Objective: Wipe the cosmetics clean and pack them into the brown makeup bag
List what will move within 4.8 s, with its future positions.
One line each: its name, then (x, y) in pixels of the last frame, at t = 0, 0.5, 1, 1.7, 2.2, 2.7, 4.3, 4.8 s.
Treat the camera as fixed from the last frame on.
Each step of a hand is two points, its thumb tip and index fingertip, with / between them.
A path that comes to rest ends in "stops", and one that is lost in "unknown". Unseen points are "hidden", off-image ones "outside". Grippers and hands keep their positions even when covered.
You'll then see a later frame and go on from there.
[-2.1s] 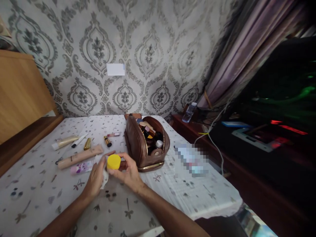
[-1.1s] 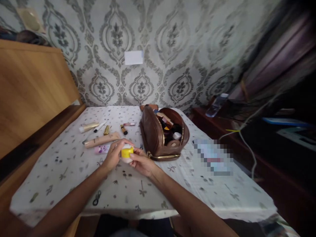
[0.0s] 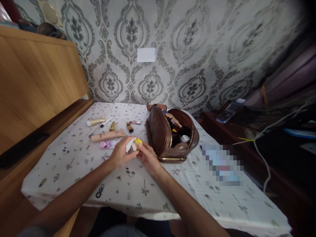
small jar with yellow lid: (137, 144) (131, 151) (138, 146) (194, 128) (179, 138) (176, 142) stops
white wipe: (130, 145) (126, 142) (125, 157) hidden hidden hidden (128, 137) (128, 139)
left hand: (136, 150)/(136, 139) (132, 141)/(134, 142) (130, 136)/(132, 150) (167, 161)/(177, 152) (168, 161)/(180, 151) (166, 162)/(179, 151) (129, 138)/(131, 138) (130, 138)/(132, 138)
right hand: (138, 143)/(136, 144) (132, 151)/(133, 147) (137, 152)/(139, 143) (195, 133)/(196, 122) (175, 144)/(175, 140) (176, 144)/(174, 138) (128, 146)/(128, 141) (125, 147)/(127, 141)

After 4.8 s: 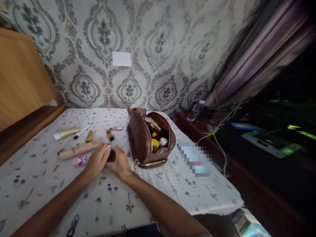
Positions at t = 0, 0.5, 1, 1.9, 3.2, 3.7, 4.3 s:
round black jar: (112, 156) (103, 155) (104, 157) (106, 153) (109, 153) (111, 156) (132, 163)
white wipe: (108, 149) (102, 157) (96, 165) (93, 170) (102, 152) (109, 151) (119, 150)
right hand: (104, 158)/(106, 151) (95, 164)/(101, 148) (97, 165)/(101, 152) (104, 158)/(106, 145) (106, 157)/(107, 148) (107, 160)/(106, 154) (127, 169)/(129, 159)

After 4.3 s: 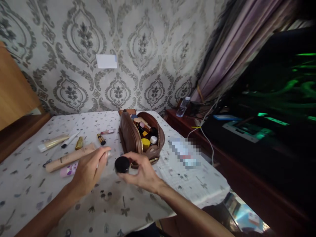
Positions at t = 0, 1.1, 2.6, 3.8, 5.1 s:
round black jar: (122, 165) (147, 135) (145, 137) stops
white wipe: (108, 154) hidden (124, 165) hidden hidden
left hand: (107, 155)/(112, 152) (128, 168)/(129, 172) (132, 159)/(137, 153) (123, 164)/(126, 161) unknown
right hand: (118, 173)/(120, 162) (145, 140)/(145, 133) (150, 147)/(150, 150) (152, 154)/(149, 149) (99, 164)/(101, 164)

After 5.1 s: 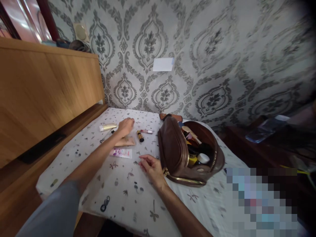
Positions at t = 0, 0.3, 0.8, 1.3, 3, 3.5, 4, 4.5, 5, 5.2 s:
cream tube with white cap: (108, 127) (108, 127) (107, 126) (130, 153) (140, 156) (151, 149) (240, 136) (259, 136) (196, 113) (195, 107)
white wipe: hidden hidden hidden (119, 153) (132, 159) (141, 179) (161, 128) hidden hidden hidden
right hand: (139, 158)/(139, 158) (140, 158)/(139, 157) (139, 158)/(139, 158) (143, 155)/(137, 154) (138, 164)/(139, 158) (147, 158)/(149, 153) (236, 145)/(230, 139) (258, 139)/(250, 136) (198, 112)/(203, 110) (198, 105)/(202, 105)

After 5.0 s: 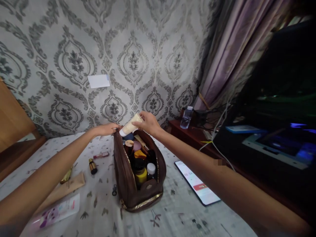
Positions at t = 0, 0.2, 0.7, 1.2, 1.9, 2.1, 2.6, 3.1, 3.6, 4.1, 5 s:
cream tube with white cap: (131, 125) (130, 119) (130, 125) (131, 129) (146, 151) (147, 158) (144, 169) (136, 180) (135, 178) stops
white wipe: hidden hidden (106, 137) (107, 139) (115, 170) (115, 174) (115, 184) (115, 183) (92, 189) (53, 203) (52, 227)
left hand: (114, 132)/(121, 128) (115, 131)/(120, 127) (115, 132)/(120, 130) (114, 133)/(120, 134) (121, 166)/(130, 166) (122, 177)/(128, 177) (123, 179)/(127, 177) (124, 179)/(132, 172) (98, 189)/(106, 170) (61, 203)/(72, 186) (43, 227)/(52, 211)
right hand: (133, 123)/(137, 121) (132, 116)/(136, 116) (132, 121)/(135, 120) (132, 124)/(134, 123) (148, 147)/(154, 142) (147, 155)/(154, 150) (143, 166)/(148, 164) (134, 172)/(141, 184) (132, 165)/(133, 173) (131, 166)/(127, 165) outside/(71, 233)

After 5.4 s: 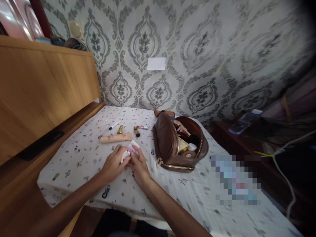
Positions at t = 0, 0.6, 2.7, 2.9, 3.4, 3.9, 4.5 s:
pink and white tube: (131, 149) (129, 158) (144, 146) (142, 149) (140, 157) (172, 150) (196, 106)
white wipe: (124, 156) (130, 145) (139, 152) (134, 158) (134, 150) (140, 164) (168, 113)
left hand: (128, 156)/(129, 154) (134, 142)/(133, 140) (147, 152)/(147, 147) (141, 148)/(142, 150) (142, 148)/(138, 154) (152, 142)/(149, 154) (167, 113)/(170, 117)
right hand: (132, 151)/(133, 146) (131, 155)/(128, 150) (146, 147)/(139, 149) (142, 147)/(140, 145) (146, 146)/(143, 152) (187, 142)/(180, 147) (206, 102)/(201, 104)

